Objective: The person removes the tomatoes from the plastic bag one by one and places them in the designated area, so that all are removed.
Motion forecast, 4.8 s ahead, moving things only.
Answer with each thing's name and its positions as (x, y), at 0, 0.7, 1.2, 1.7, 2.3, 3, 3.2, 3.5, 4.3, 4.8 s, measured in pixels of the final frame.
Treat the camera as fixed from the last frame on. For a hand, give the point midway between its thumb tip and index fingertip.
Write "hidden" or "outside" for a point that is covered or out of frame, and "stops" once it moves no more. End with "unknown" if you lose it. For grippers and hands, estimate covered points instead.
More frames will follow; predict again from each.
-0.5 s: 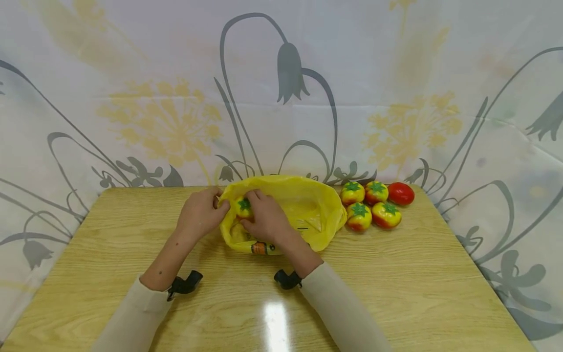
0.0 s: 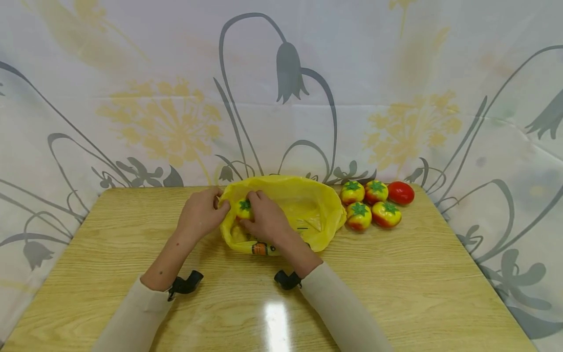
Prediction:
yellow-red tomato with green stem: (245, 207) (252, 208) (258, 205) (275, 202) (299, 203) (337, 203) (351, 203) (365, 200) (385, 194) (397, 192)
right hand: (246, 211) (253, 209) (259, 205) (275, 203) (300, 205) (340, 205) (354, 206) (368, 201) (387, 194) (399, 192)

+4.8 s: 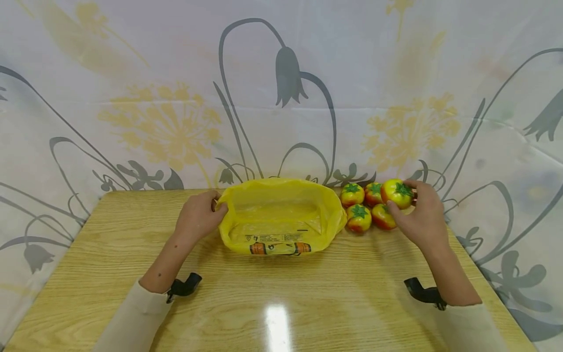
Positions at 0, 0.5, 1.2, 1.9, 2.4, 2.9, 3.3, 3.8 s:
yellow-red tomato with green stem: (397, 195) (404, 196) (412, 203) (411, 210) stops
right hand: (398, 194) (405, 194) (413, 201) (412, 210) stops

